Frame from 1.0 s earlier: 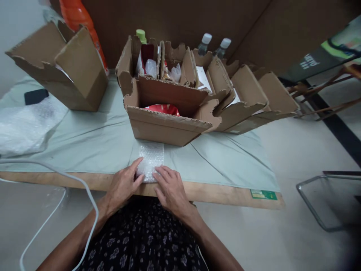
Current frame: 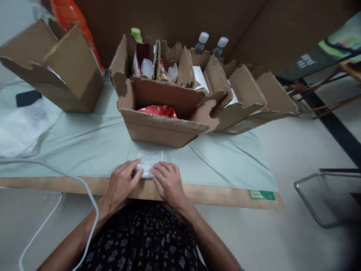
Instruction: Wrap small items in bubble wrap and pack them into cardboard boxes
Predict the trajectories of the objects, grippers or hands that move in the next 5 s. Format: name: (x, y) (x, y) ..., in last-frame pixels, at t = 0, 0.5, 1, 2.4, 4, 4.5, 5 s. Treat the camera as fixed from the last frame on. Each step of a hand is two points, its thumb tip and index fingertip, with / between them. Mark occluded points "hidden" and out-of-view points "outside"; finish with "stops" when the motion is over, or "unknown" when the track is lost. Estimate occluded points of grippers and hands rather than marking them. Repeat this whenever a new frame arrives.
small bubble wrap piece: (149, 164) (142, 173) (150, 176) hidden (125, 160) stops
cardboard box with red snack bags: (164, 117) (164, 117) (164, 117) (164, 117) (116, 148) (115, 141) (97, 116)
left hand: (141, 169)/(141, 162) (143, 178)/(146, 174) (149, 179)/(149, 178) (143, 162)/(145, 158) (83, 149)/(83, 130) (97, 162)/(92, 144) (101, 149)/(100, 149)
right hand: (155, 177)/(149, 171) (152, 179)/(147, 174) (157, 181)/(159, 177) (181, 120)/(180, 122) (141, 198)/(146, 172) (132, 166)/(135, 145) unknown

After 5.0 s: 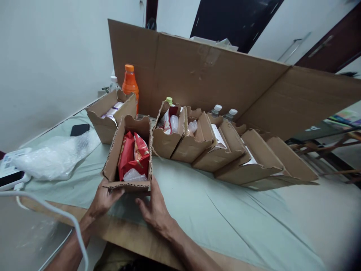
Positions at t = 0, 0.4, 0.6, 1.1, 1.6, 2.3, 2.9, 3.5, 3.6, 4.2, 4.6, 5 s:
cardboard box with red snack bags: (131, 157) (133, 138) (134, 135) (141, 124) stops
cardboard box with tissue packs: (110, 115) (110, 115) (110, 115) (110, 115) (110, 115) (101, 127) (140, 188) (179, 162) stops
long bubble wrap sheet: (68, 153) (68, 153) (68, 153) (68, 153) (68, 153) (68, 153) (68, 153) (68, 153) (68, 153) (71, 153) (137, 212) (169, 223)
left hand: (125, 187)/(122, 186) (123, 159)/(119, 153) (128, 154)/(119, 148) (139, 147)/(125, 135) (117, 173)/(113, 163) (81, 187)/(69, 176) (111, 203)/(105, 181) (130, 193)/(128, 178) (124, 199)/(126, 187) (122, 202)/(127, 193) (118, 221)/(108, 191) (144, 217)/(139, 199)

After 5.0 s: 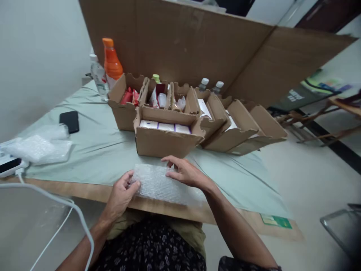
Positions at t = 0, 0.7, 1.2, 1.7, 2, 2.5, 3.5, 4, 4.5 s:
long bubble wrap sheet: (164, 184) (161, 175) (171, 178) (167, 176) (169, 180) (187, 116) (176, 126) (173, 122) (173, 122)
left hand: (141, 180)/(137, 169) (141, 173)/(143, 163) (146, 175)/(150, 170) (143, 170)/(139, 169) (144, 177)/(144, 168) (133, 132)/(136, 127) (158, 120)/(153, 127) (142, 118)/(144, 114) (154, 134)/(145, 122)
right hand: (168, 175)/(162, 165) (177, 173)/(173, 167) (206, 182)/(202, 175) (196, 174)/(197, 173) (195, 191)/(195, 177) (220, 140)/(214, 131) (194, 122)/(200, 129) (207, 122)/(200, 122) (184, 143)/(191, 128)

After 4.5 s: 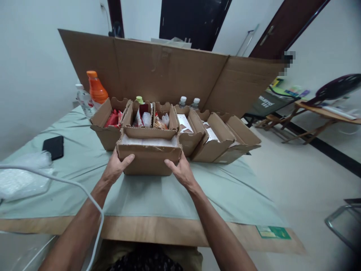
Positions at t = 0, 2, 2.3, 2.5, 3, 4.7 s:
cardboard box with tissue packs: (149, 152) (42, 180) (69, 137) (75, 128) (85, 124) (85, 127)
left hand: (135, 152)/(128, 141) (58, 198)/(3, 198) unknown
right hand: (166, 159)/(172, 142) (110, 176)/(111, 156) (118, 182)/(113, 172) (118, 182)/(113, 173) (118, 180)/(113, 174) (122, 247)/(120, 221)

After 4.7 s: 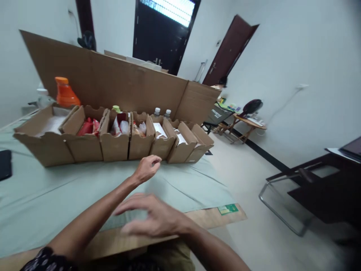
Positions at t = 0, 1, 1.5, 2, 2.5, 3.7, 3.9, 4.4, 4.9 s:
bubble wrap roll: hidden (202, 143) (206, 140) (211, 135) (173, 184) (143, 180) (143, 179) (142, 181) (137, 184)
bubble wrap roll: hidden hidden hidden hidden hidden hidden (178, 120) (139, 167) (136, 175)
left hand: (158, 163)/(162, 162) (155, 176)/(157, 175) (156, 176)/(157, 175) (155, 176)/(155, 175) (172, 181)/(170, 168) (143, 174)/(141, 171) (143, 173)/(140, 170) (141, 176)/(141, 171) (136, 178)/(134, 170)
right hand: (112, 243)/(106, 222) (210, 135)/(204, 135) (195, 144)/(194, 144) (224, 135)/(222, 136) (188, 158)/(185, 158) (167, 124)/(170, 123) (181, 112)/(182, 114) (161, 144)/(157, 143) (156, 142)/(153, 145)

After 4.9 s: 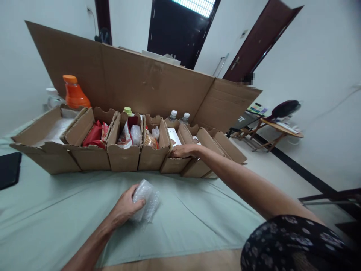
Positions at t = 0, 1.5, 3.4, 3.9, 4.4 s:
small bubble wrap piece: hidden hidden hidden (81, 186) outside
bubble wrap roll: (144, 205) (118, 222) (95, 221) (28, 207) outside
bubble wrap roll: (144, 194) (115, 213) (90, 214) (22, 201) outside
bubble wrap roll: hidden (116, 200) (91, 208) (24, 196) outside
bubble wrap roll: (156, 132) (151, 151) (94, 205) (31, 193) outside
bubble wrap roll: (135, 135) (135, 135) (99, 196) (38, 185) outside
left hand: (143, 200)/(142, 187) (115, 225)/(120, 188) (81, 224)/(90, 209) unknown
right hand: (170, 156)/(167, 159) (165, 151)/(163, 157) (92, 147)/(89, 149) (93, 176)/(98, 179) (99, 193)/(93, 195)

